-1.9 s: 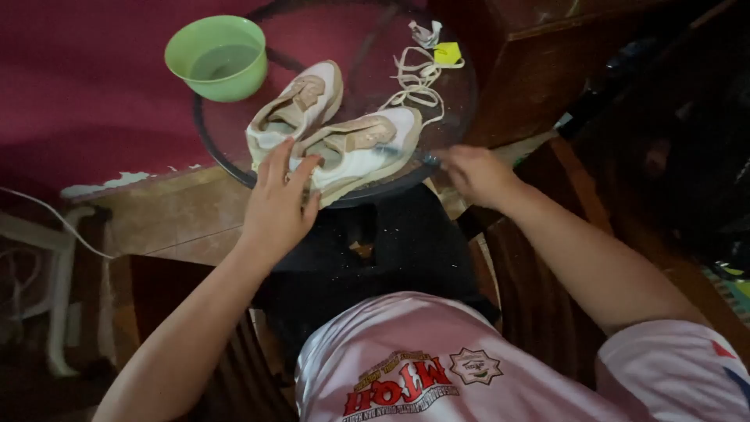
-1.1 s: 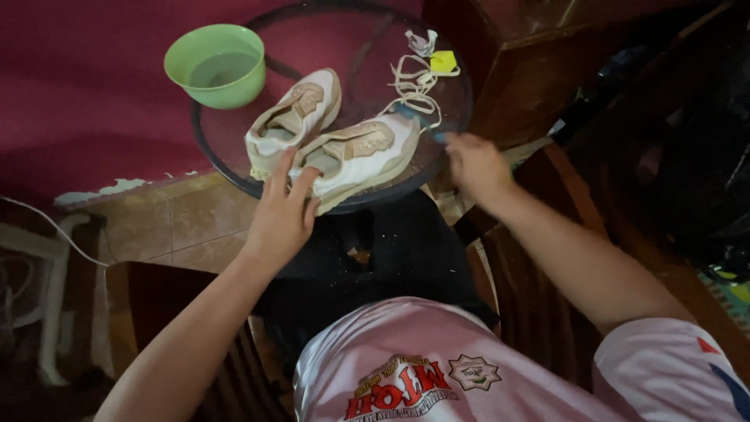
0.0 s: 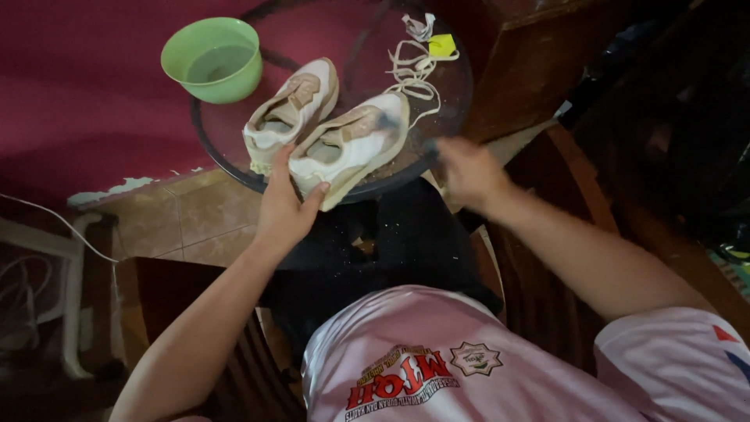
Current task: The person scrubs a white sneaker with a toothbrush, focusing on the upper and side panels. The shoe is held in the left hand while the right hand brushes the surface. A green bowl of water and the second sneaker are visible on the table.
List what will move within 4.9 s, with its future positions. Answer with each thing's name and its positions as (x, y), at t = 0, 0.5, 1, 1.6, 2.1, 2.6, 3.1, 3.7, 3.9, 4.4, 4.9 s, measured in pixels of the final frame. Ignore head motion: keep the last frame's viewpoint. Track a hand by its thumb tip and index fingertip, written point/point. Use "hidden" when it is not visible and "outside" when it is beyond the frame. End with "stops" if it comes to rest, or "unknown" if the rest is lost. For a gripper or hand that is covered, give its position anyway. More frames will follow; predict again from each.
white and beige sneaker: (349, 148) (346, 153) (345, 150) (346, 152) (346, 151) (345, 152) (345, 150) (347, 156) (345, 157) (348, 163) (342, 158)
blue toothbrush: (412, 136) (402, 148) (382, 165) (389, 153) (371, 178) (384, 163) (376, 183) (402, 143) (434, 116) (401, 162) (430, 120)
left hand: (330, 185)/(292, 142) (318, 178)/(293, 154) (316, 178)/(291, 154) (340, 201)/(291, 155) (343, 201)/(295, 157) (341, 203)/(294, 159) (343, 207)/(293, 160) (336, 210)/(290, 157) (332, 213)/(289, 159) (323, 209)/(287, 155) (320, 206)/(282, 157)
right hand: (444, 167)/(432, 146) (426, 168)/(418, 151) (420, 180)/(407, 164) (421, 180)/(402, 162) (413, 194)/(386, 183) (430, 189)/(394, 171) (438, 171)/(413, 150) (441, 167)/(412, 146) (463, 147)/(441, 121) (444, 178)/(415, 164) (458, 148)/(437, 136)

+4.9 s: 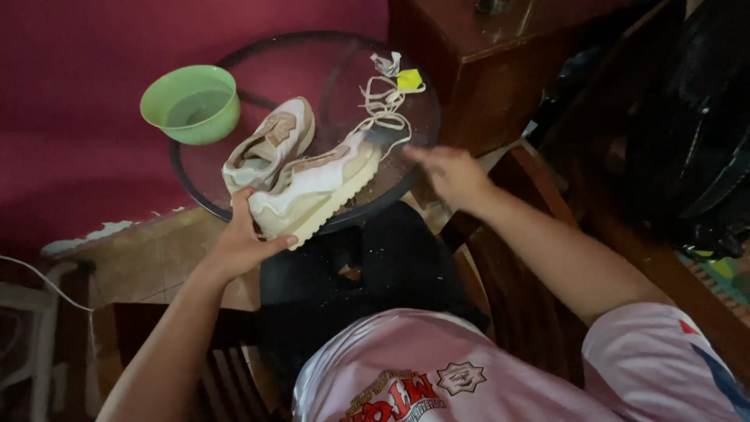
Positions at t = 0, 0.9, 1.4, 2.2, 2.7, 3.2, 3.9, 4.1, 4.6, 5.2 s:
blue toothbrush: (398, 147) (406, 137) (387, 166) (403, 152) (370, 181) (390, 150) (363, 186) (384, 158) (355, 194) (384, 155)
left hand: (297, 236)/(257, 192) (301, 239)/(261, 193) (294, 234)/(258, 192) (296, 234)/(255, 188) (301, 240)/(263, 195) (307, 223)/(272, 203) (309, 224)/(275, 200) (312, 227)/(279, 204) (316, 228)/(287, 207) (315, 229)/(286, 206)
right hand: (427, 170)/(407, 161) (433, 160)/(409, 142) (418, 187)/(396, 170) (432, 185)/(410, 161) (415, 194)/(382, 183) (422, 174)/(396, 155) (403, 200)/(379, 186) (418, 180)/(395, 163) (397, 205)/(369, 193) (419, 177)/(398, 162)

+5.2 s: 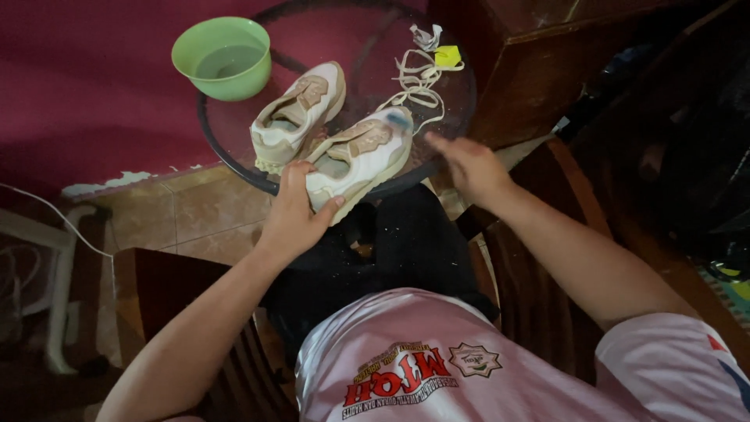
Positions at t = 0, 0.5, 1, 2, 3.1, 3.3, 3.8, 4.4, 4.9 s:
white and beige sneaker: (359, 161) (360, 160) (360, 161) (356, 160) (360, 158) (364, 158) (368, 161) stops
blue toothbrush: (417, 130) (430, 125) (408, 143) (413, 140) (397, 146) (417, 119) (395, 147) (439, 106) (416, 132)
left hand: (341, 197)/(314, 171) (342, 198)/(315, 173) (336, 194)/(315, 172) (335, 189)/(315, 168) (349, 215)/(355, 188) (353, 221)/(360, 198) (356, 224)/(366, 203) (357, 223)/(376, 211) (355, 220)/(364, 204)
right hand: (450, 157)/(431, 139) (465, 152)/(435, 129) (448, 167)/(420, 145) (448, 163)/(423, 142) (437, 171)/(402, 145) (446, 144)/(422, 124) (439, 164)/(413, 153) (476, 133)/(445, 116) (455, 155)/(426, 136)

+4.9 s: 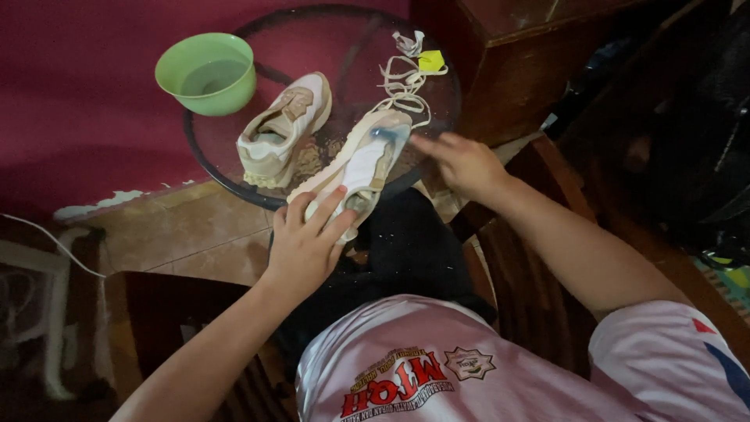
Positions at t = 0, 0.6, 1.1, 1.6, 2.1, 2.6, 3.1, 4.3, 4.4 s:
blue toothbrush: (403, 138) (402, 133) (428, 114) (422, 105) (427, 115) (427, 113) (405, 133) (418, 125) (403, 134)
left hand: (346, 229)/(355, 213) (347, 229)/(339, 207) (350, 232)/(342, 210) (350, 236)/(355, 218) (346, 235)/(353, 218) (347, 237)/(342, 211) (350, 223)/(326, 204) (341, 213)/(316, 193) (340, 213)/(312, 193)
right hand: (443, 158)/(413, 142) (436, 154)/(410, 132) (458, 139)/(436, 118) (451, 128)/(429, 110) (458, 139)/(432, 118) (451, 142)/(433, 116) (436, 160)/(410, 136) (446, 149)/(420, 126) (440, 160)/(412, 133)

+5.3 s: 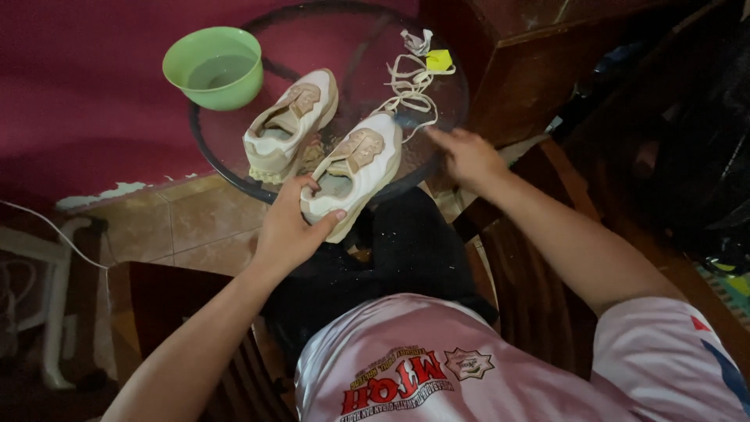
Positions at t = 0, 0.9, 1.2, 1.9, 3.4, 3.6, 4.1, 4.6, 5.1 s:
blue toothbrush: (421, 128) (426, 122) (410, 136) (413, 132) (383, 108) (395, 102) (402, 127) (422, 117) (421, 119)
right hand: (453, 156)/(427, 130) (458, 152)/(433, 127) (450, 155)/(426, 131) (448, 161)/(418, 134) (419, 101)/(384, 105) (424, 92)/(429, 100) (438, 141)/(414, 132) (452, 142)/(427, 122) (448, 139)/(424, 120)

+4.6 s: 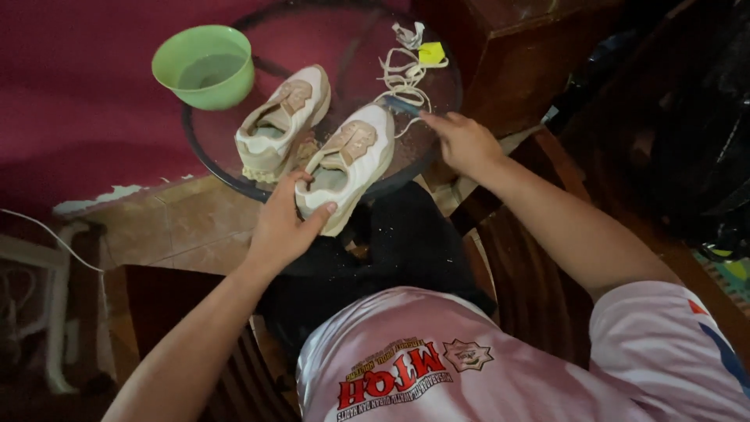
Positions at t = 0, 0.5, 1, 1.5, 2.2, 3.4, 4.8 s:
blue toothbrush: (415, 111) (414, 113) (411, 122) (428, 105) (417, 103) (366, 159) (362, 172)
left hand: (334, 202)/(309, 180) (332, 205)/(307, 180) (332, 198)/(309, 176) (292, 183)/(286, 175) (289, 183)/(287, 174) (325, 194)/(307, 182) (300, 182)/(311, 188)
right hand: (446, 135)/(419, 116) (441, 132)/(417, 114) (429, 141)/(413, 119) (453, 128)/(433, 106) (446, 130)/(425, 109) (412, 177)/(379, 160) (407, 186)/(377, 171)

